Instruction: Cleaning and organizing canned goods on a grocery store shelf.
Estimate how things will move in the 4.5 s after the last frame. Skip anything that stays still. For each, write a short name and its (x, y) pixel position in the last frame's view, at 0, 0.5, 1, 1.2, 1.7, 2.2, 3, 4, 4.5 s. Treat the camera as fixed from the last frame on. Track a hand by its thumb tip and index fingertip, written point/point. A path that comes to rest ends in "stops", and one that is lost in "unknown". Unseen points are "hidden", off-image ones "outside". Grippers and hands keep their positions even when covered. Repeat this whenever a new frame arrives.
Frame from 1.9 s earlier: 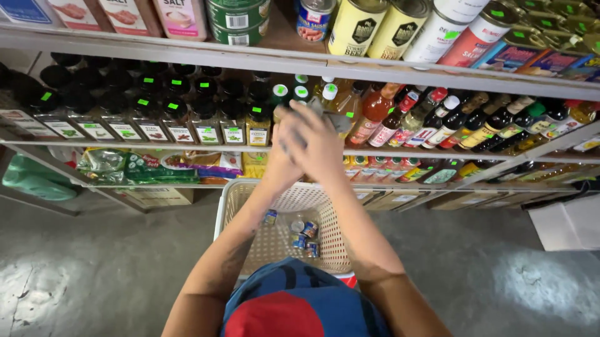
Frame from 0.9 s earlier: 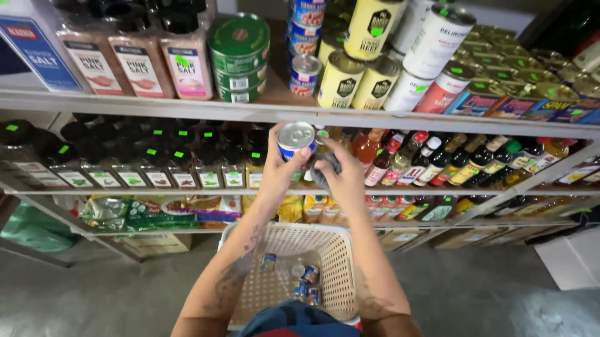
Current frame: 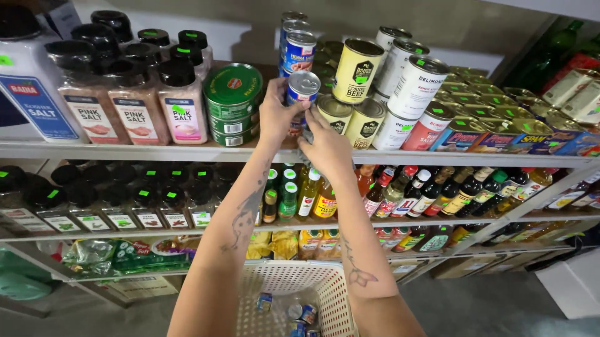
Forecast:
gray cleaning cloth: (307, 140) (308, 140) (307, 141) (304, 143) (306, 234) (312, 299) (312, 300) (274, 200) (257, 229)
blue Vienna sausage can: (297, 330) (297, 330) (297, 330) (297, 330) (297, 330) (298, 316) (300, 296) (250, 224) (232, 211)
left hand: (312, 102)/(289, 76) (311, 102)/(290, 87) (310, 106)/(290, 92) (306, 108)/(289, 97) (296, 210)/(296, 199) (295, 286)/(297, 293) (310, 278)/(302, 280) (272, 236)/(246, 208) (252, 217)/(234, 194)
right hand: (301, 143)/(305, 113) (302, 140)/(306, 116) (300, 143)/(306, 118) (300, 143)/(303, 119) (301, 229)/(300, 209) (301, 287)/(311, 283) (299, 290)/(304, 275) (263, 184)/(271, 181) (250, 220)/(255, 216)

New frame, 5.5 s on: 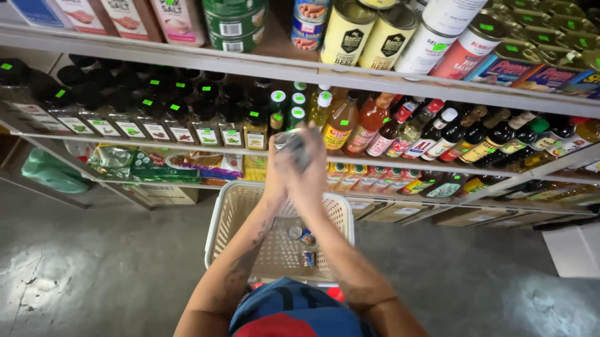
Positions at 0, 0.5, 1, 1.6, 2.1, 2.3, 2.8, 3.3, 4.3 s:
gray cleaning cloth: (298, 152) (308, 153) (326, 144) (331, 118) (299, 131) (317, 128) (304, 149) (301, 141) (316, 121)
blue Vienna sausage can: (286, 143) (294, 139) (299, 131) (297, 137) (277, 129) (280, 125) (282, 119) stops
left hand: (295, 144)/(274, 133) (294, 139)/(294, 125) (271, 108)/(308, 124) (314, 156)/(297, 117) (295, 141)/(277, 106) (277, 117)/(277, 106) (307, 140)/(275, 99) (297, 145)/(281, 103) (270, 106)/(296, 111)
right hand: (295, 145)/(304, 130) (302, 145)/(308, 125) (310, 139)/(333, 130) (315, 113)/(336, 92) (284, 146)/(294, 138) (293, 145)/(309, 126) (306, 129)/(303, 129) (282, 150)/(293, 124) (304, 111)/(321, 100)

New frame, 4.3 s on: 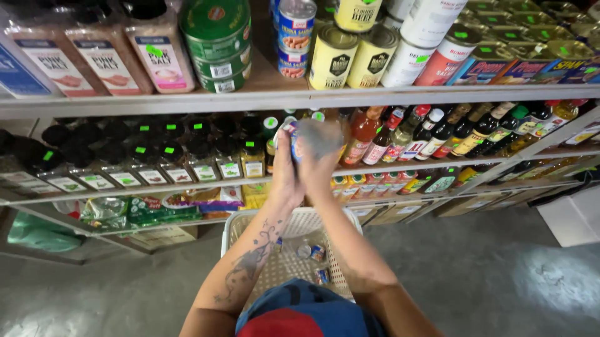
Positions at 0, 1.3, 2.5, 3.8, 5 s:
gray cleaning cloth: (320, 138) outside (322, 10) (319, 13) (319, 253)
blue Vienna sausage can: (292, 140) outside outside outside hidden
blue Vienna sausage can: (322, 276) hidden hidden hidden (314, 255)
left hand: (277, 131)/(300, 132) outside (304, 1)/outside outside (306, 261)/(306, 262)
right hand: (308, 130)/(321, 118) (322, 16)/(329, 3) (321, 20)/outside (318, 28)/outside (318, 255)/(317, 246)

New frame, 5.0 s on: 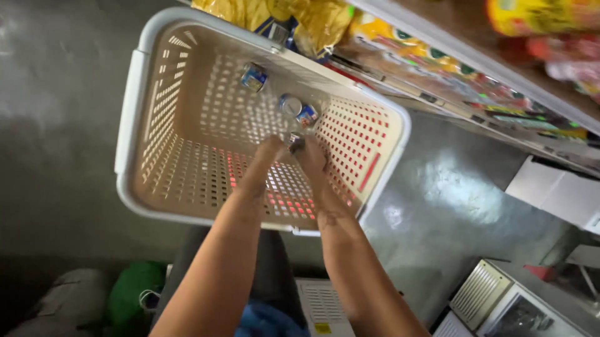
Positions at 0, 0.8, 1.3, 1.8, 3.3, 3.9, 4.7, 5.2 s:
gray cleaning cloth: (298, 146) (326, 137) (307, 108) (500, 103) outside hidden (519, 69) outside
blue Vienna sausage can: (290, 142) (294, 132) (293, 94) (333, 32) outside outside outside outside
left hand: (278, 144)/(277, 144) (277, 140)/(290, 110) (293, 116)/(310, 68) outside unknown
right hand: (296, 147)/(299, 136) (300, 147)/(297, 135) (319, 70)/(314, 40) (398, 77)/outside outside unknown

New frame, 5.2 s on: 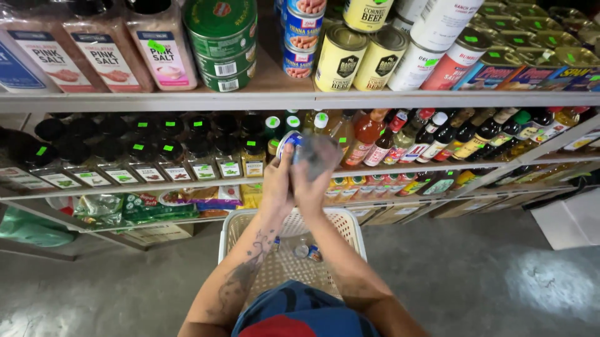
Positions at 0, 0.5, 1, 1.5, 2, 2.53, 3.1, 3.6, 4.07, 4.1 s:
gray cleaning cloth: (318, 154) (320, 146) (313, 165) (340, 150) (327, 75) (322, 78) stops
blue Vienna sausage can: (290, 148) (287, 146) (284, 145) (308, 129) (305, 58) (303, 68) stops
left hand: (292, 147)/(296, 152) (310, 183)/(287, 128) (281, 141)/(280, 123) (329, 149)/(303, 108) (312, 81)/(295, 45) (313, 92)/(293, 51) stops
right hand: (310, 156)/(319, 144) (293, 151)/(299, 129) (296, 157)/(308, 133) (330, 133)/(335, 108) (315, 82)/(329, 53) (314, 86)/(317, 65) (317, 92)/(319, 70) stops

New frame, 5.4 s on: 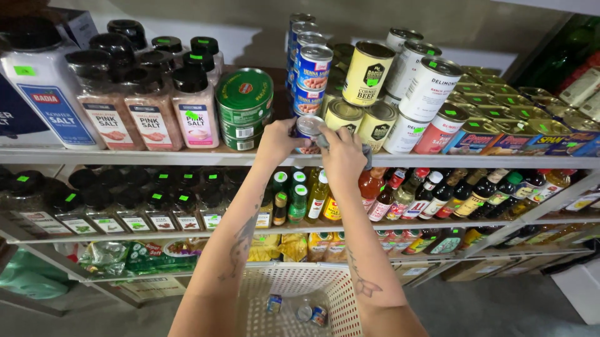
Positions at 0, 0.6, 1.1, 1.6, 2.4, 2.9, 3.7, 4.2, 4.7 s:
gray cleaning cloth: (325, 142) (324, 141) (337, 187) (328, 303) (319, 290) (300, 262) (296, 216) (294, 223) (299, 221)
blue Vienna sausage can: (304, 313) (304, 313) (304, 313) (304, 313) (306, 277) (301, 265) (286, 227) (279, 218) (290, 224)
right hand: (323, 149)/(323, 130) (324, 150)/(324, 129) (324, 181)/(332, 170) (320, 298)/(326, 287) (313, 271)/(313, 272) (304, 251)/(304, 252) (287, 218)/(298, 217) (292, 234)/(295, 235) (298, 197)/(294, 196)

